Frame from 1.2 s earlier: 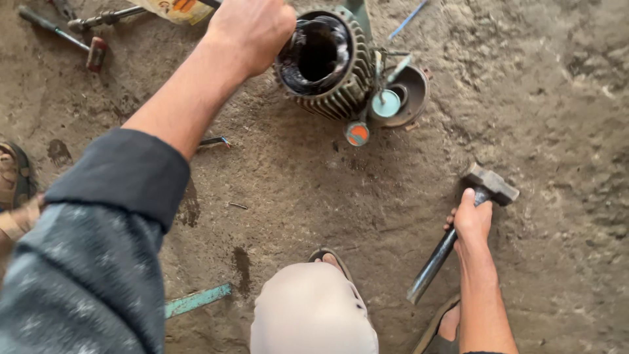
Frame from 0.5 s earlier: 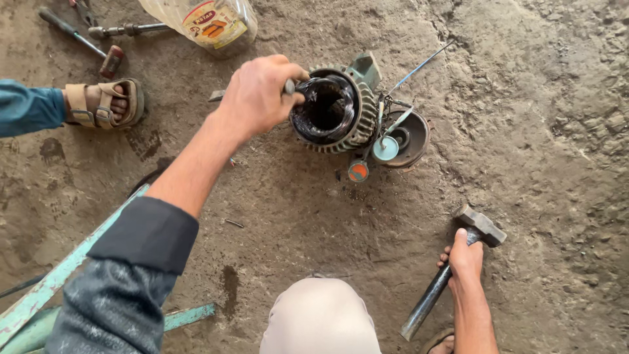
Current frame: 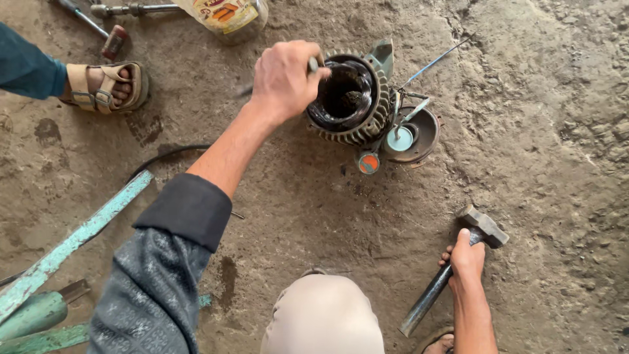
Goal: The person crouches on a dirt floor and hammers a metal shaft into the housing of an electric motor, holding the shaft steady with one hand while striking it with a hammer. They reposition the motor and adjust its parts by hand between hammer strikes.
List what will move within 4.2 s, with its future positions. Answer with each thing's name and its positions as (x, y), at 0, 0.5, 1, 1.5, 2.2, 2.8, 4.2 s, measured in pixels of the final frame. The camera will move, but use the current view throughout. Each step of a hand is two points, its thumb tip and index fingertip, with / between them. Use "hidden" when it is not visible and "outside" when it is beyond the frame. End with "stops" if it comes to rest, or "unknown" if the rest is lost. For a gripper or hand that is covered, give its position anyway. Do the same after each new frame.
sledge hammer with dark handle: (452, 265) (453, 264) (451, 264) (450, 263) (448, 264) (425, 271) (412, 222)
long-handled metal pincers: (297, 71) (304, 67) (295, 88) (289, 69) (263, 102) (284, 104) (288, 114)
left hand: (328, 71)/(316, 67) (329, 75)/(315, 66) (333, 79)/(308, 73) (318, 75)/(306, 66) (300, 78)/(290, 66) (308, 103)/(301, 90) (307, 104)/(299, 90)
right hand: (464, 228)/(462, 238) (465, 227)/(463, 238) (466, 226)/(462, 236) (466, 226)/(462, 236) (459, 226)/(457, 238) (449, 195)/(460, 194) (308, 105)/(321, 110)

